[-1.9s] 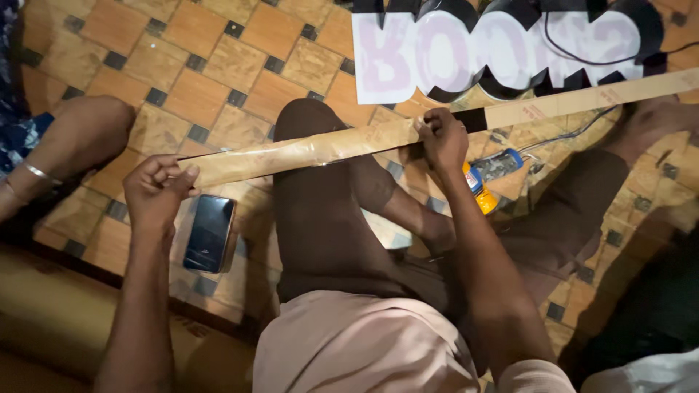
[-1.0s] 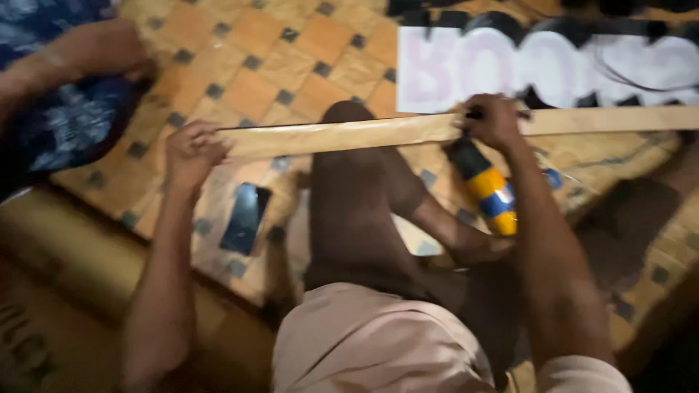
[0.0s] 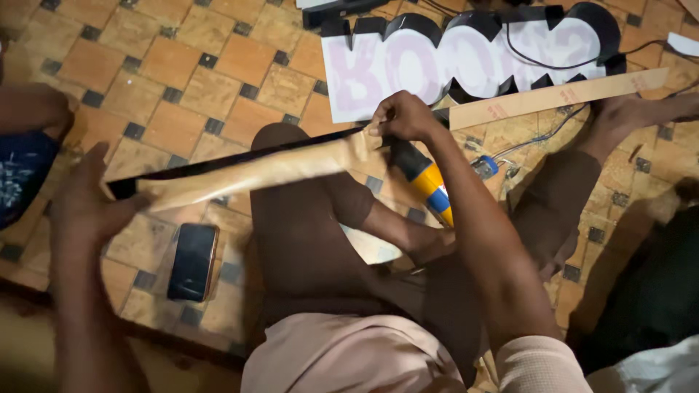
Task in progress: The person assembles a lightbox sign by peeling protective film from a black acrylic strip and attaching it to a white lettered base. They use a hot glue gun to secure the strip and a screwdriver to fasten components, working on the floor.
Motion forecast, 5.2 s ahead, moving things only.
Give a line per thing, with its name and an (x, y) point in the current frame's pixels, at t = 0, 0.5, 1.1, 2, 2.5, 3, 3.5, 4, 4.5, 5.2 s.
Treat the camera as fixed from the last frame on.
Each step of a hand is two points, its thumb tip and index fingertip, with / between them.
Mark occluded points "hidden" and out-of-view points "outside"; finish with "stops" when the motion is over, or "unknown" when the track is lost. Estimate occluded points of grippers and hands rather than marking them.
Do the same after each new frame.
long black acrylic strip: (399, 127) (388, 134) (379, 142) (386, 144) (369, 153) (368, 140) (359, 122) (365, 128) (361, 128) (362, 123)
brown protective paper film: (268, 172) (317, 162) (351, 159) (348, 186) (362, 219) (360, 226) stops
yellow and blue heat gun: (433, 190) (433, 190) (433, 190) (433, 190) (433, 190) (443, 190) (487, 191) (554, 223) (603, 247) (576, 259)
left hand: (156, 189)/(106, 142) (134, 200)/(144, 182) (348, 209)/(354, 197) (369, 140)/(365, 142) (366, 143)/(358, 143) (349, 134)/(345, 132) (323, 115)/(321, 117) (322, 126)/(320, 126) (318, 124)/(316, 123) (316, 122)/(313, 120)
right hand: (371, 134)/(374, 123) (367, 145)/(372, 136) (367, 146)/(372, 140) (384, 164)/(389, 149) (409, 236)/(404, 233) (474, 212)/(467, 188) (519, 195)/(496, 176) outside (595, 279)/(610, 253) (560, 283)/(590, 264)

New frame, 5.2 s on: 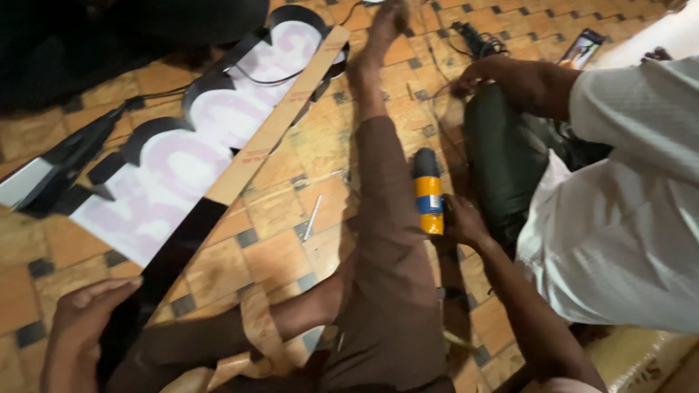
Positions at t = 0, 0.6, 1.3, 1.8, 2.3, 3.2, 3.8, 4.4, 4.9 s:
long black acrylic strip: (186, 240) (177, 269) (195, 263) (168, 243) (119, 185) (160, 148) (211, 187) (212, 182) (198, 183)
left hand: (134, 284)/(132, 282) (150, 284)/(151, 282) (164, 284)/(165, 280) (132, 264)/(129, 263) (76, 190)/(59, 181) (140, 140)/(134, 139) (192, 186)/(191, 188) (196, 181)/(195, 182) (198, 167)/(192, 169)
right hand: (437, 217)/(441, 189) (346, 194)/(349, 192) (330, 172)/(339, 162) (367, 118)/(352, 110) (384, 156)/(380, 148) (377, 211)/(376, 206) (409, 169)/(406, 159) (370, 155)/(386, 160) (364, 163)/(386, 176)

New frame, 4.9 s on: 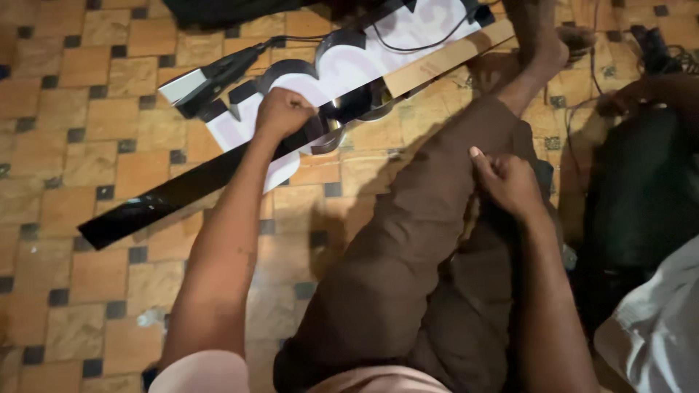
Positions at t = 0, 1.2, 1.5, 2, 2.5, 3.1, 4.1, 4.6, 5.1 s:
long black acrylic strip: (311, 126) (320, 124) (315, 124) (314, 124) (314, 124) (317, 123) (202, 89) (266, 98) (307, 100)
left hand: (316, 111)/(310, 111) (325, 106)/(324, 106) (313, 111)/(313, 111) (317, 112)/(315, 112) (316, 111)/(313, 110) (316, 110)/(313, 110) (326, 65)/(318, 62) (443, 143)/(433, 138) (482, 147)/(467, 146)
right hand: (474, 153)/(493, 175) (479, 147)/(491, 166) (478, 158)/(488, 177) (481, 152)/(493, 174) (486, 151)/(499, 172) (480, 153)/(493, 172) (562, 133)/(560, 159) (501, 101)/(513, 111) (461, 110)/(471, 111)

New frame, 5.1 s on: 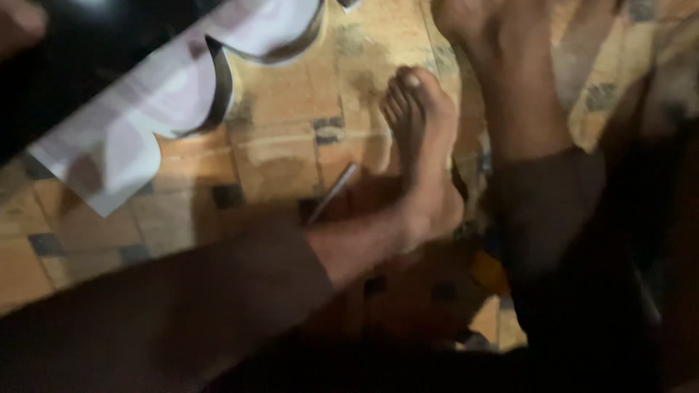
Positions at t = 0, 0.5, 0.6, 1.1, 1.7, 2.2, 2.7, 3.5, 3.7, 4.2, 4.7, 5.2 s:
long black acrylic strip: (98, 44) (163, 59) (169, 61) (156, 53) (149, 26) (155, 34) (104, 76) (181, 260) (187, 269) (177, 268) (192, 267) (192, 267)
slim black hair straightener: hidden (607, 6) (607, 11) (613, 14) outside outside (413, 252) (330, 289) (329, 291) (341, 277) (352, 274) (349, 274)
left hand: (477, 135)/(453, 119) (87, 80)/(104, 82) (103, 77)/(121, 88) (132, 61)/(142, 67) outside outside (68, 21)/(76, 9) (184, 245)/(138, 203) (198, 242)/(110, 195) (198, 232)/(98, 172) (210, 218)/(106, 169) (210, 220)/(102, 172)
right hand: (461, 0)/(478, 2) (458, 8)/outside (458, 6)/outside (457, 8)/outside (452, 3)/outside (550, 17)/outside (445, 308)/(412, 255) (346, 305)/(326, 299) (345, 307)/(327, 307) (360, 301)/(341, 290) (369, 301)/(347, 279) (366, 303)/(345, 278)

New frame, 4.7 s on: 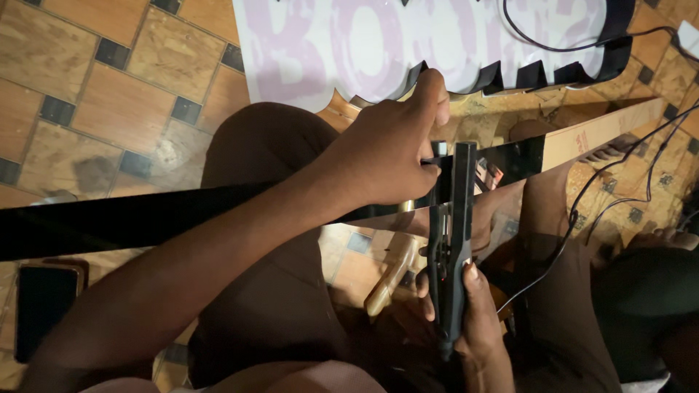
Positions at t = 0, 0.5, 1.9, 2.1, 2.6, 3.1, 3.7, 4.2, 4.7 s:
long black acrylic strip: (404, 186) (407, 185) (405, 186) (403, 185) (403, 184) (402, 185) (415, 195) (427, 224) (524, 172)
slim black hair straightener: (451, 249) (449, 249) (449, 248) (449, 248) (447, 248) (448, 250) (431, 265) (459, 292) (481, 268)
left hand: (433, 164)/(435, 108) (433, 165)/(436, 108) (426, 165)/(435, 112) (427, 166)/(435, 113) (425, 167)/(433, 114) (457, 123)/(429, 111) (465, 150)/(411, 153) (465, 175)/(457, 159) (567, 187)/(574, 126)
right hand: (474, 263)/(429, 257) (473, 264)/(426, 256) (471, 262)/(432, 261) (471, 261)/(431, 261) (470, 260)/(426, 258) (465, 261)/(430, 258) (441, 274)/(416, 275) (463, 279)/(439, 278) (474, 211)/(455, 207)

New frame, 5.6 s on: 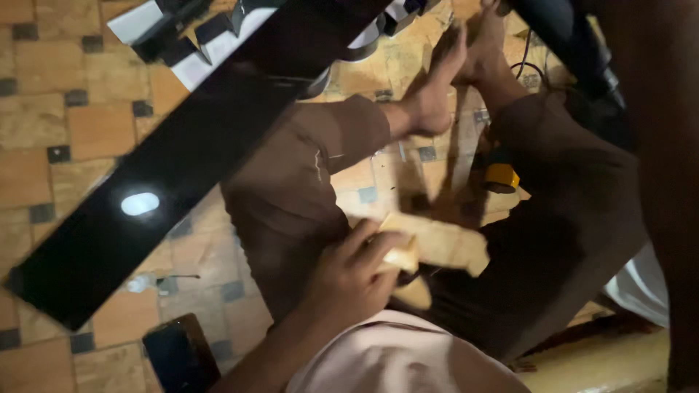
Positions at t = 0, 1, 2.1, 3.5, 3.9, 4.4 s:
long black acrylic strip: (284, 60) hidden outside outside (290, 24) (292, 26)
brown protective paper film: (421, 249) (187, 204) (170, 239) stops
slim black hair straightener: (562, 38) outside outside (418, 40) (330, 75) (327, 74)
left hand: (381, 267)/(397, 242) (199, 239)/(181, 204) (418, 36)/(407, 28) (317, 57)/(301, 20) (222, 74)/(222, 38) (220, 84)/(219, 49)
right hand: (410, 6)/(407, 30) outside outside outside/(389, 21) (316, 37)/(305, 55) (317, 37)/(302, 56)

